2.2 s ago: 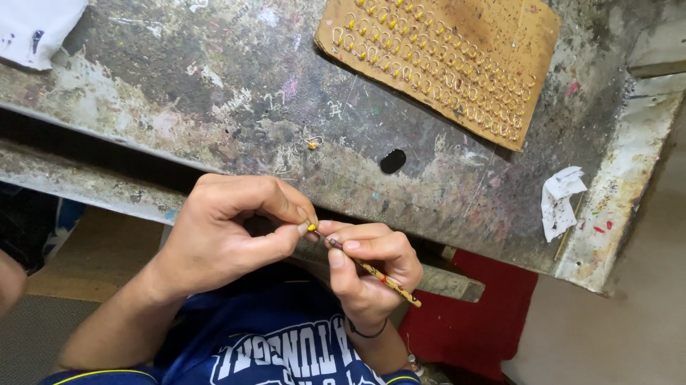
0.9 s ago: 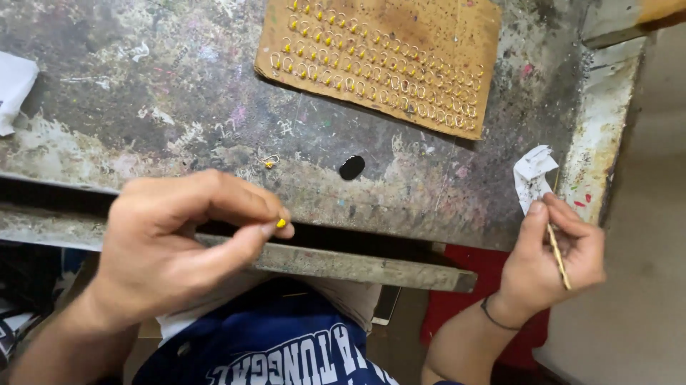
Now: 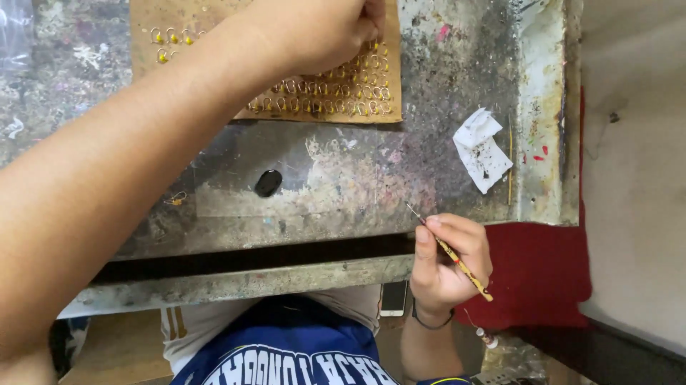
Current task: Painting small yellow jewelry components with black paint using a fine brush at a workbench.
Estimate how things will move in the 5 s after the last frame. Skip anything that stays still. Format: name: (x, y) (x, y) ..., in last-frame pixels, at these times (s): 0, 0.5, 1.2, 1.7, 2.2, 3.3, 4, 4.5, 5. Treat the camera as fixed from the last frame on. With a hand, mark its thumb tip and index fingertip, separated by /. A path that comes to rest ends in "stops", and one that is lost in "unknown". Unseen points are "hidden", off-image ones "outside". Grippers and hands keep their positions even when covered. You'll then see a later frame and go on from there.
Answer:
fine paint brush with patterned yellow handle: (451, 253) (459, 253) (460, 257) (384, 249) (325, 204) (298, 294) (287, 288) stops
small yellow jewelry piece with hook: (343, 51) (376, 47) hidden hidden hidden hidden hidden hidden hidden
small yellow jewelry piece with hook: (178, 198) (178, 198) hidden hidden (147, 184) (236, 257) stops
left hand: (364, 26)/(371, 37) (368, 32)/(368, 39) (168, 202)/(156, 187) (123, 203)/(124, 197) (108, 200)/(113, 200) (210, 264)/(207, 271) (214, 267)/(205, 273) stops
right hand: (425, 227)/(434, 225) (432, 228)/(440, 225) (433, 227)/(441, 225) (353, 224)/(363, 221) (296, 189)/(293, 192) (260, 279)/(277, 282) (248, 275)/(265, 278) stops

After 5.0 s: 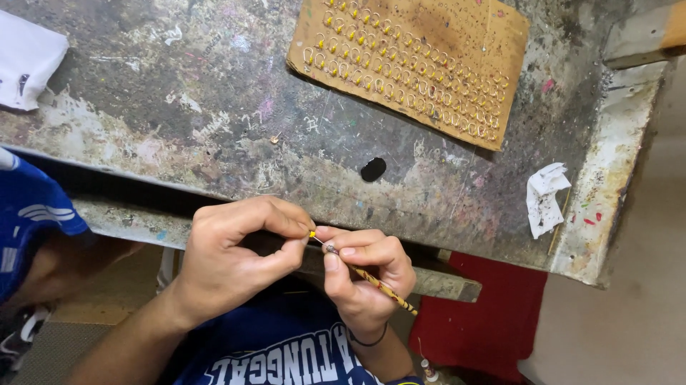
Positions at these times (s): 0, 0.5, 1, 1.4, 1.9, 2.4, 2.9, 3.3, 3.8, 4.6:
fine paint brush with patterned yellow handle: (368, 277) (367, 277) (367, 279) (446, 221) (435, 212) (373, 282) (370, 275) (370, 275) (369, 274) (376, 275)
right hand: (329, 251)/(348, 260) (328, 253)/(347, 260) (333, 256)/(350, 263) (413, 189)/(415, 192) (402, 184)/(402, 186) (340, 261)/(360, 267) (330, 253)/(348, 261) (329, 252)/(347, 260) (328, 252)/(347, 259) (342, 255)/(358, 258)

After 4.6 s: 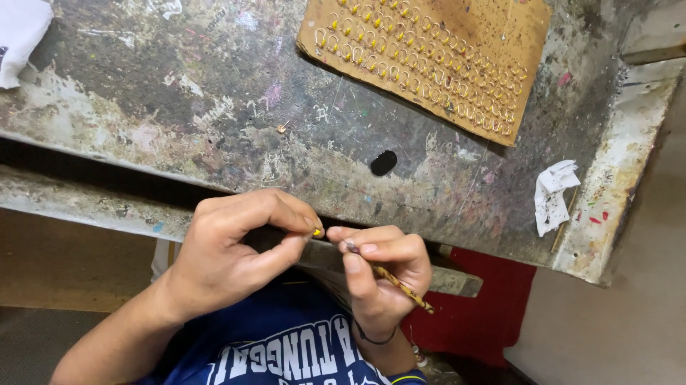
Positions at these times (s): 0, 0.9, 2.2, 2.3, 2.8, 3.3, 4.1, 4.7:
fine paint brush with patterned yellow handle: (386, 274) (453, 213) (374, 273) stops
right hand: (351, 252)/(367, 255) (419, 180)/(422, 183) (334, 253)/(350, 258) stops

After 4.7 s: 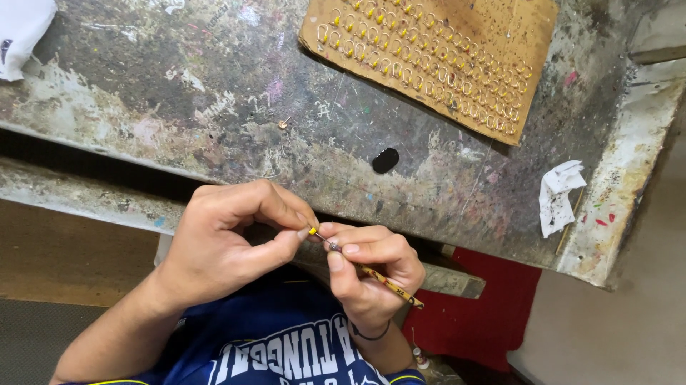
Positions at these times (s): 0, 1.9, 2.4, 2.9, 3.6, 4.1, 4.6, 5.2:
fine paint brush with patterned yellow handle: (372, 273) (514, 284) (513, 282) (514, 286) (471, 241) (455, 210) (461, 212) (381, 285)
small yellow jewelry piece with hook: (283, 124) (283, 124) (283, 124) (283, 124) (307, 193) (322, 237) (326, 231) (326, 230)
right hand: (333, 251)/(350, 256) (495, 253)/(502, 254) (494, 252)/(500, 254) (495, 257)/(501, 257) (441, 213)/(445, 214) (427, 187)/(430, 190) (433, 190)/(437, 191) (350, 260)/(367, 268)

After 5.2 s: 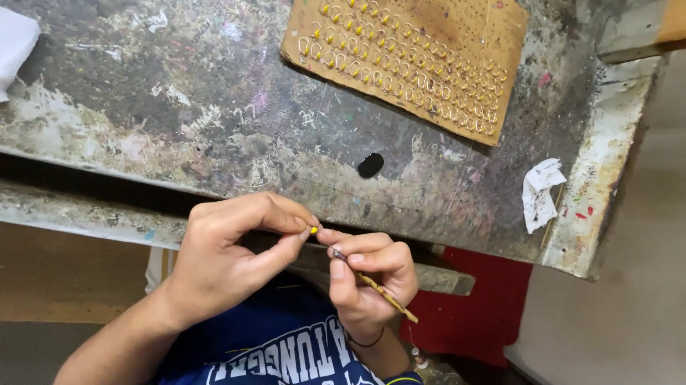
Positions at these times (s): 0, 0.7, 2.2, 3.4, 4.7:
fine paint brush with patterned yellow handle: (370, 281) (367, 277) (363, 277) (431, 206) (368, 269)
right hand: (338, 258)/(356, 265) (331, 254)/(350, 259) (330, 255)/(349, 259) (402, 180)/(405, 181) (335, 251)/(352, 253)

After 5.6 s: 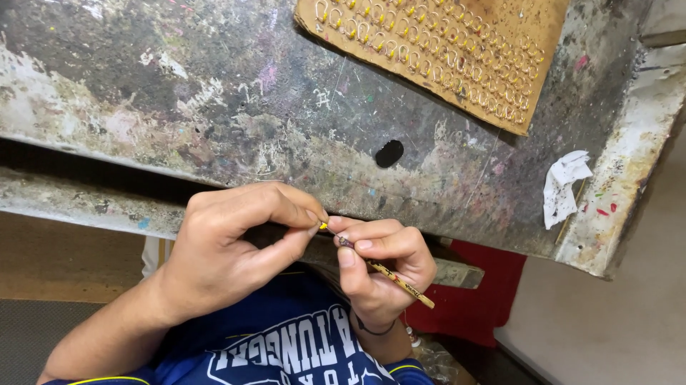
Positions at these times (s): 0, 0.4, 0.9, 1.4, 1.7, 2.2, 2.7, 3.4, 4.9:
fine paint brush with patterned yellow handle: (382, 269) (382, 270) (394, 275) (451, 212) (449, 206) (424, 302) (379, 280) stops
right hand: (343, 246)/(362, 252) (345, 249)/(362, 251) (362, 253)/(380, 254) (423, 177)/(428, 183) (421, 174)/(428, 178) (393, 282)/(405, 275) (343, 258)/(365, 264) stops

